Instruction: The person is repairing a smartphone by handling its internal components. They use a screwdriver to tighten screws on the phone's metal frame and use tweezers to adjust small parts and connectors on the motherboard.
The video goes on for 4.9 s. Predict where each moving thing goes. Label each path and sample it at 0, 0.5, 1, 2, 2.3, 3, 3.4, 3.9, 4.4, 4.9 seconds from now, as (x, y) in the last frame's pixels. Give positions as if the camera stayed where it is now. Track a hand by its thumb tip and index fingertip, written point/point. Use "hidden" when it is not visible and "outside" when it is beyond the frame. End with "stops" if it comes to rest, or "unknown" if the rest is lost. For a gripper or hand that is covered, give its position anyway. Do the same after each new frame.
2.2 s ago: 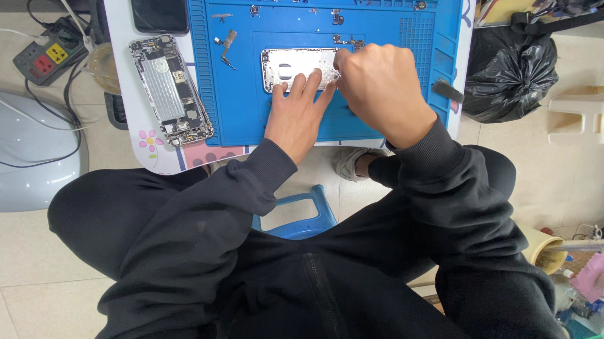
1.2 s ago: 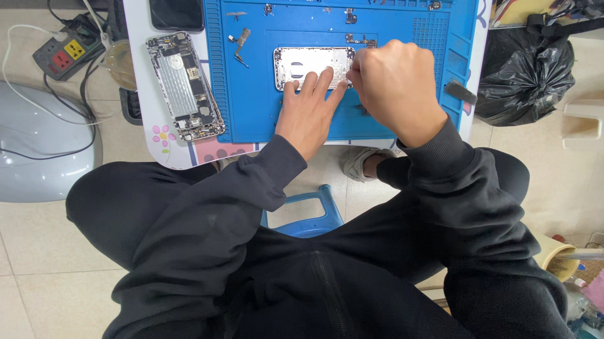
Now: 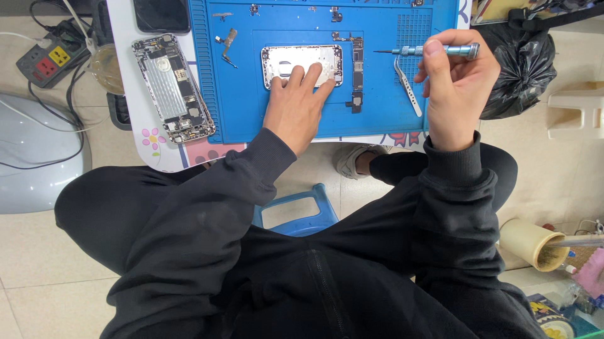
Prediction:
light blue precision screwdriver: (429, 51) (419, 51) (405, 55) (404, 73) (400, 74) (378, 94) (380, 91) (379, 90) (381, 84) (397, 70)
left hand: (313, 102)/(329, 77) (311, 103)/(330, 76) (289, 86)/(279, 87) (258, 113)/(249, 121) (242, 109)/(251, 121) (313, 79)/(323, 83) (323, 78)/(333, 81) (321, 80)/(330, 81) (315, 75)/(335, 75) (322, 88)/(325, 83)
right hand: (431, 41)/(431, 48) (427, 40)/(419, 46) (441, 38)/(392, 48) (397, 61)/(376, 72) (391, 60)/(370, 73) (346, 90)/(353, 82) (352, 88)/(358, 82) (351, 87)/(355, 82) (358, 81)/(361, 77) (380, 65)/(373, 68)

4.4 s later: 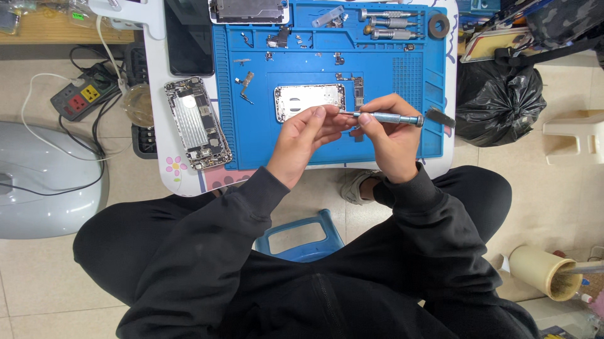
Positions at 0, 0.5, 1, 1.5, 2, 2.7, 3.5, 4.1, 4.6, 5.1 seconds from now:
light blue precision screwdriver: (380, 117) (394, 105) (378, 104) (372, 104) (368, 104) (362, 104) stops
left hand: (323, 110)/(340, 109) (329, 121)/(332, 116) (323, 130)/(331, 119) (320, 125)/(332, 118) (318, 121)/(327, 117) (319, 121)/(327, 118) (319, 122)/(328, 119) (319, 123)/(328, 120) (320, 123)/(330, 117) (365, 114)/(370, 100)
right hand: (361, 115)/(363, 111) (379, 101)/(373, 103) (359, 102)/(359, 105) (357, 103)/(357, 107) (352, 104)/(352, 106) (347, 105)/(348, 108) (347, 105)/(346, 107) (346, 106)/(346, 108) (344, 106)/(346, 107) (347, 112)/(354, 111)

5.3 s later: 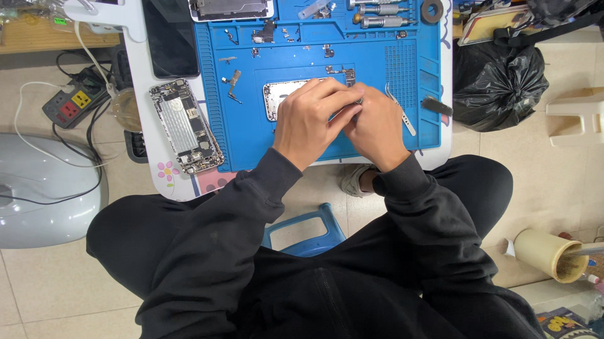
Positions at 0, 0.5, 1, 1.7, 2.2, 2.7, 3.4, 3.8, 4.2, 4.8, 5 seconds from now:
curved metal tweezers: (403, 112) hidden hidden (401, 109) (400, 110) (388, 95) (365, 110) (369, 107) (398, 95) hidden hidden
right hand: (344, 107)/(349, 107) (347, 120)/(355, 108) (372, 107)/(373, 107) (401, 114)/(408, 111) (403, 114)/(408, 114) (388, 102)/(392, 103) (364, 115)/(361, 112) (370, 114)/(367, 111) (404, 101)/(407, 102) (353, 106)/(354, 88) (346, 101)/(349, 94)

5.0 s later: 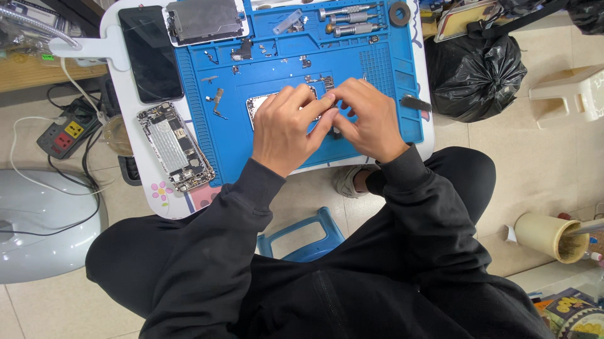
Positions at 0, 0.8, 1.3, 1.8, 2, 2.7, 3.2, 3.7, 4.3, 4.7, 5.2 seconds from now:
light blue precision screwdriver: (329, 104) (322, 106) (314, 105) (310, 110) (310, 110) (313, 109) stops
left hand: (333, 109)/(329, 107) (303, 134)/(303, 120) (302, 130)/(304, 119) (298, 134)/(308, 116) (299, 133)/(306, 116) (302, 133)/(301, 121) (299, 131)/(303, 119) (297, 131)/(298, 126) (291, 132)/(304, 121) (291, 133)/(305, 118) (291, 130)/(303, 123)
right hand: (321, 108)/(325, 101) (317, 100)/(327, 102) (316, 106)/(329, 103) (310, 104)/(317, 109) (311, 104)/(326, 112) (318, 101)/(322, 102) (311, 96)/(329, 105) (316, 106)/(314, 99) stops

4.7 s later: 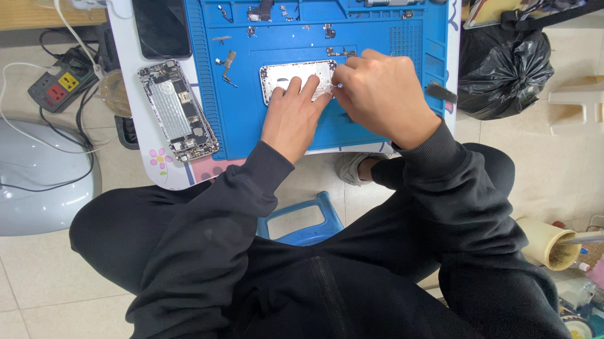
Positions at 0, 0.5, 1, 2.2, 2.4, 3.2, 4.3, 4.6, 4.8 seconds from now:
right hand: (337, 86)/(348, 87) (341, 84)/(355, 91) (346, 86)/(348, 86) (347, 81)/(359, 94) (347, 85)/(347, 87) (348, 87)/(349, 86) (346, 87)/(346, 84) (345, 86)/(345, 84) (350, 91)/(341, 85)

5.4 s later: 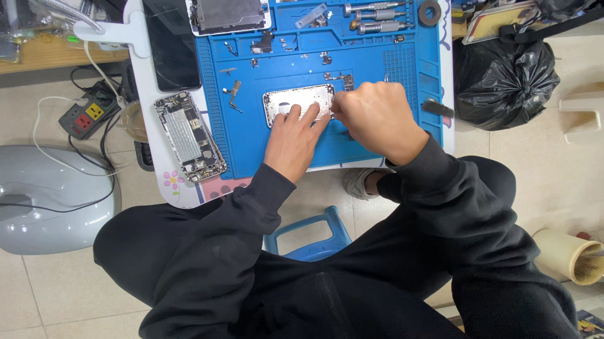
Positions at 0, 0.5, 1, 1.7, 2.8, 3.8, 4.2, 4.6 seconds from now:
light blue precision screwdriver: hidden hidden (335, 106) (335, 108) (341, 107) (358, 106) (352, 108) (351, 108)
right hand: (345, 111)/(344, 107) (342, 109)/(342, 110) (334, 104)/(332, 97) (342, 103)/(343, 107) (343, 106)/(341, 101) (348, 105)/(353, 99) (343, 109)/(347, 106) (345, 108)/(348, 106)

